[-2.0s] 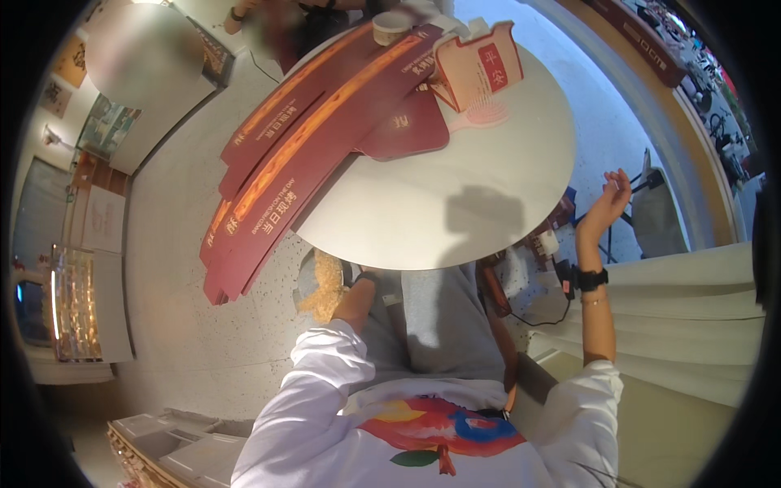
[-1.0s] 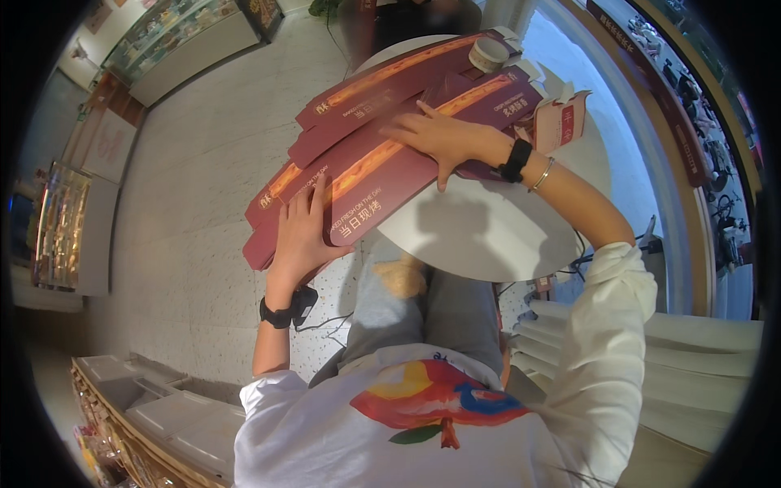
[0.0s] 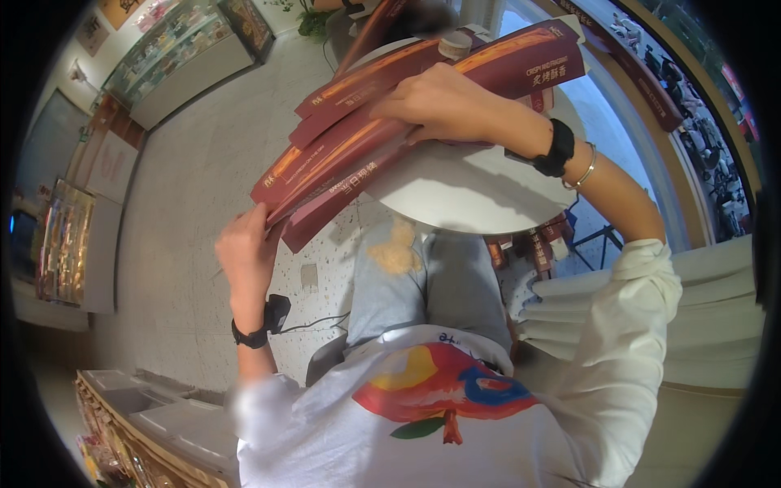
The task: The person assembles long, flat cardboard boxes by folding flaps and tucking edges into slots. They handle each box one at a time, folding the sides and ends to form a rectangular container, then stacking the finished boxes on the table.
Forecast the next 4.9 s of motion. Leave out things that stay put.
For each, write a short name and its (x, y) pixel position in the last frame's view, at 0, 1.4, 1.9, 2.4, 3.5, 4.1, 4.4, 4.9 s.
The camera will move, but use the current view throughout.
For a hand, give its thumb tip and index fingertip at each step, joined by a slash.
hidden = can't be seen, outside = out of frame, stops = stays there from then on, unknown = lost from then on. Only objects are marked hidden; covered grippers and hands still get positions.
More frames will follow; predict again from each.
long maroon cardboard box: (409, 120) (440, 233) (447, 220) (451, 210) (453, 203) (468, 209) (463, 215) (471, 218)
left hand: (276, 225)/(266, 202) (425, 255)/(434, 259) (458, 209)/(449, 178) (473, 198)/(458, 170) (392, 274)/(387, 224) (478, 216)/(456, 181) (456, 248)/(436, 198) (385, 280)/(387, 247)
right hand: (415, 135)/(388, 113) (470, 211)/(464, 181) (516, 199)/(518, 172) (514, 189)/(518, 165) (499, 182)/(496, 158) (523, 178)/(529, 153) (561, 159)/(566, 142) (566, 158)/(569, 140)

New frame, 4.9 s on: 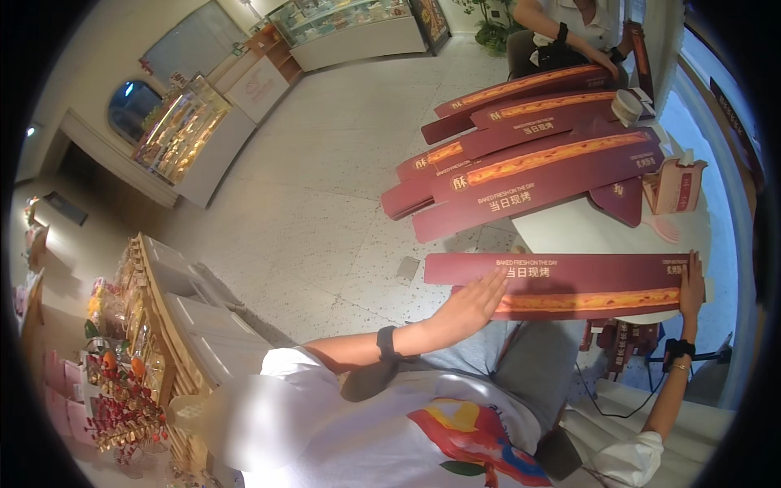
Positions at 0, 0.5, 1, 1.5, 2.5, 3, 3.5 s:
long maroon cardboard box: (580, 287) (615, 283) (610, 282) (598, 293) (583, 293) (591, 284) (602, 296)
left hand: (485, 307)/(504, 277) (563, 318)/(560, 266) (535, 295)/(549, 254) (508, 294)/(530, 264) (539, 298)/(565, 256) (543, 308)/(565, 239) (543, 321)/(564, 256)
right hand: (685, 266)/(693, 249) (568, 283)/(574, 252) (577, 276)/(583, 248) (678, 280)/(689, 261) (631, 293)/(646, 267) (704, 370)/(714, 368) (639, 303)/(646, 289)

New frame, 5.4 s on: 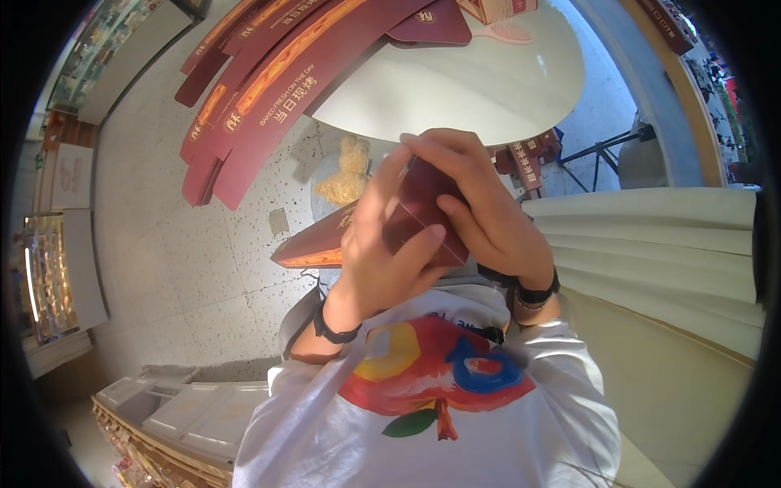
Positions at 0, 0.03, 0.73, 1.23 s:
long maroon cardboard box: (378, 229) (379, 229) (391, 227) (413, 227)
left hand: (452, 242)/(431, 221) (450, 241)/(426, 221) (458, 248)/(444, 237) (461, 248)/(443, 250)
right hand: (447, 199)/(410, 147) (445, 200)/(409, 149) (472, 231)/(442, 197) (473, 230)/(448, 205)

